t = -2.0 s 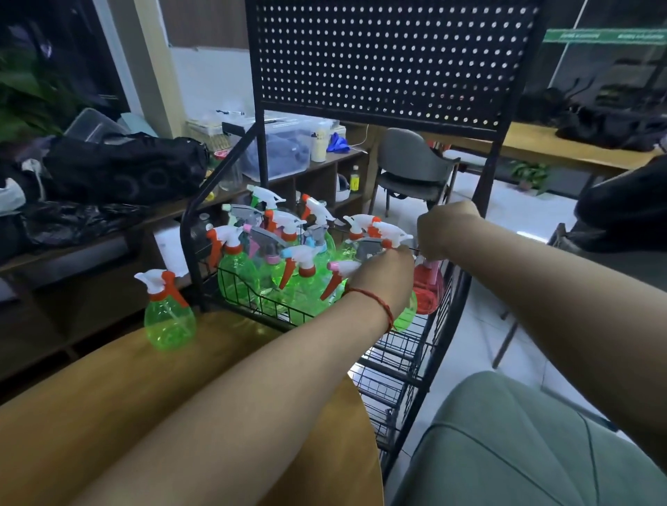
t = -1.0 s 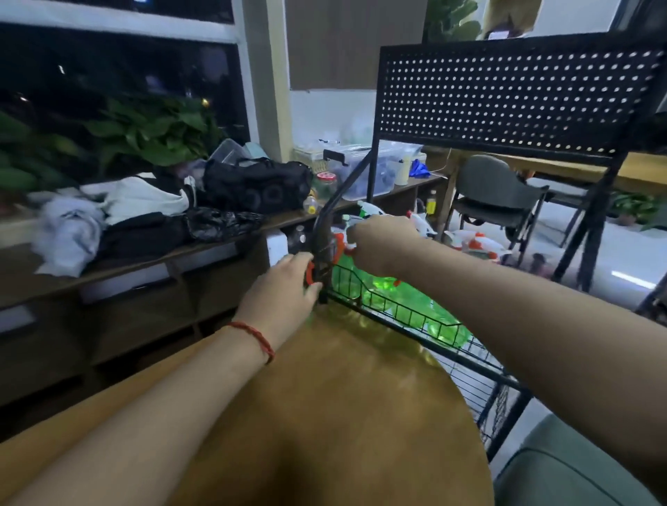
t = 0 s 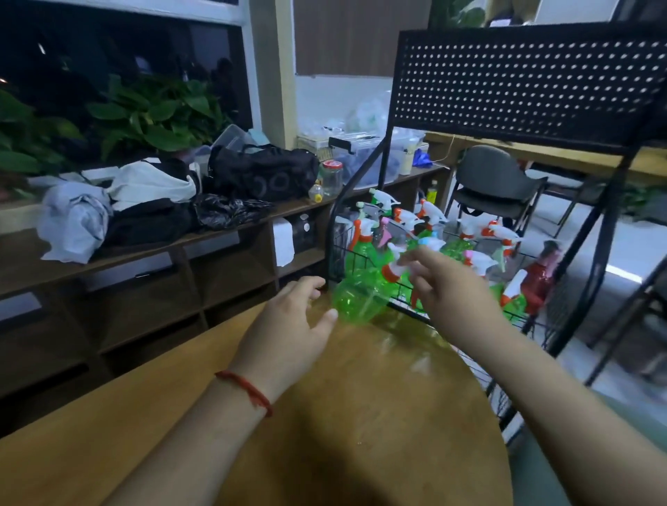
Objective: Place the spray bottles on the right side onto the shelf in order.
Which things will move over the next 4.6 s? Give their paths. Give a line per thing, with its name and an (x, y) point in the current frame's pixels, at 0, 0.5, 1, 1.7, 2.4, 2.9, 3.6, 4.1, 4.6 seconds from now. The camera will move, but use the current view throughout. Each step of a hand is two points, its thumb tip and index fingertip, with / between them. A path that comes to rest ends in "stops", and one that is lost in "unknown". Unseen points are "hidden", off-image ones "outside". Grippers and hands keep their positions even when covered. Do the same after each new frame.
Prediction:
green spray bottle with orange nozzle: (367, 292) (535, 365) (579, 315) (524, 326) (533, 322) (531, 323) (524, 323) stops
red spray bottle with pink nozzle: (538, 282) (538, 282) (538, 282) (538, 282) (538, 282) (550, 272) stops
green spray bottle with orange trigger: (512, 298) (512, 298) (531, 291) (539, 275) (608, 241) (608, 241) (608, 241) (534, 276) (510, 288)
green spray bottle with pink tip and orange trigger: (479, 273) (479, 273) (479, 273) (479, 273) (479, 273) (479, 273) (479, 273) (477, 295) (467, 298)
left hand: (333, 306)/(325, 275) (498, 311)/(492, 291) (514, 274)/(532, 270) (494, 248)/(535, 230) (556, 285)/(541, 262) (553, 287)/(554, 270) (498, 259)/(485, 237) (482, 263)/(470, 273) (469, 249)/(454, 243)
right hand: (421, 278)/(402, 265) (601, 361)/(591, 332) (658, 313)/(652, 282) (548, 290)/(541, 279) (596, 225)/(571, 216) (566, 246)/(546, 236) (547, 242)/(514, 235) (531, 255)/(513, 251) (493, 233)/(495, 228)

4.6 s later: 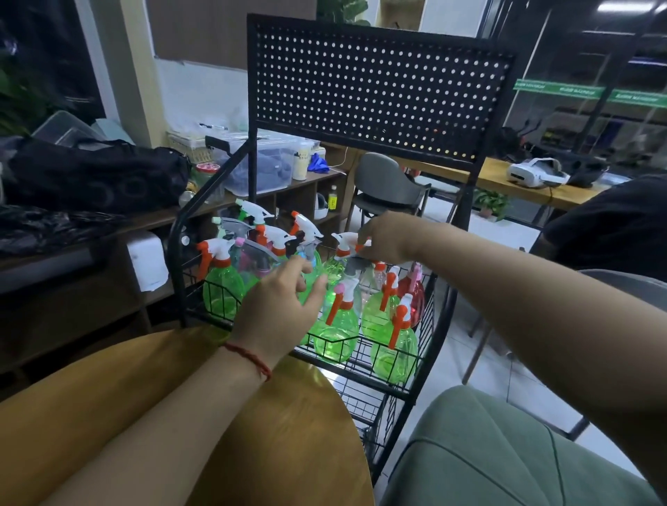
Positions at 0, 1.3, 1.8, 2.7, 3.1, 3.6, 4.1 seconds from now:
left hand: (325, 279)/(312, 270) (301, 280)/(301, 259) (286, 267)/(297, 251) (285, 273)/(296, 253) (292, 276)/(304, 255) stops
right hand: (360, 253)/(365, 246) (384, 222)/(370, 221) (396, 241)/(380, 242) (410, 230)/(383, 240) (409, 254)/(423, 259) (393, 248)/(407, 252) (385, 251)/(397, 254)

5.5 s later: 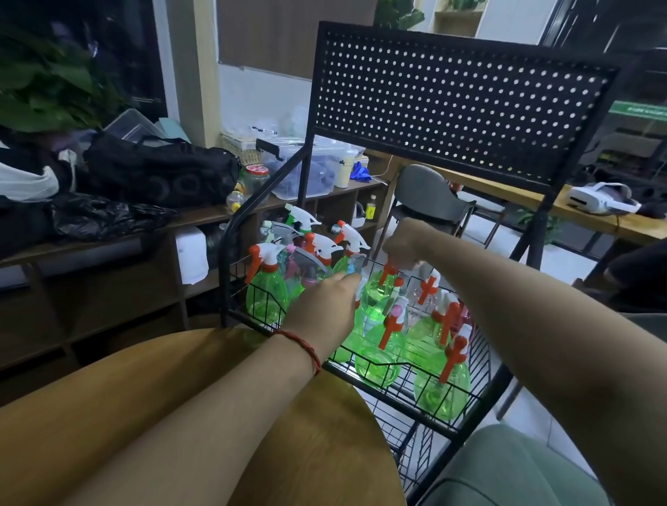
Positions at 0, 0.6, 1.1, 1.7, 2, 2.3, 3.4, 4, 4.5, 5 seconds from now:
green spray bottle with gray and pink head: (304, 273) (304, 273) (306, 286) (310, 291) stops
green spray bottle with white and orange head: (351, 245) (351, 245) (351, 245) (351, 245) (351, 245) (351, 245) (343, 264) stops
clear spray bottle with gray and mint head: (281, 235) (281, 235) (281, 235) (281, 235) (281, 235) (281, 235) (281, 235) (281, 235) (274, 250) (280, 252)
left hand: (343, 289)/(356, 276) (305, 253)/(307, 231) (311, 261)/(294, 257) (314, 262)/(299, 265) (314, 262)/(299, 267) (273, 240)/(267, 229) (267, 253)/(260, 256) (268, 256)/(258, 264) (269, 254)/(261, 261) (268, 258)/(255, 266)
right hand: (390, 253)/(395, 256) (357, 261)/(345, 255) (379, 243)/(343, 240) (331, 245)/(318, 241) (337, 248)/(317, 247) (361, 216)/(342, 195) (361, 240)/(347, 241) (339, 210)/(316, 209) (291, 230)/(281, 233) (293, 235)/(282, 233)

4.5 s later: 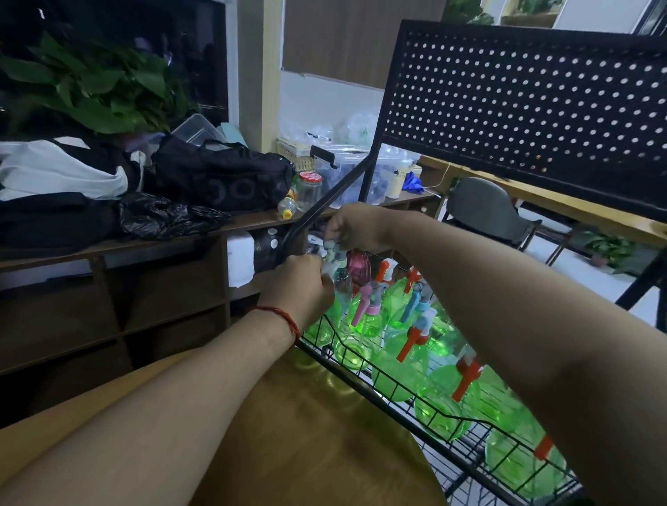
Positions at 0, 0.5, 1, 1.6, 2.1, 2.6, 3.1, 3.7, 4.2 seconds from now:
left hand: (327, 272)/(319, 280) (326, 277)/(313, 285) (333, 273)/(315, 280) (327, 278)/(335, 252) (322, 276)/(334, 251) (320, 277)/(334, 251) (319, 276)/(333, 249) (361, 293)/(355, 262) (382, 292)/(366, 303)
right hand: (349, 245)/(339, 249) (351, 250)/(339, 248) (365, 236)/(335, 231) (365, 229)/(348, 220) (374, 233)/(357, 236) (371, 235)/(356, 232) (375, 238)/(352, 227) (458, 266)/(437, 232) (558, 295)/(510, 257)

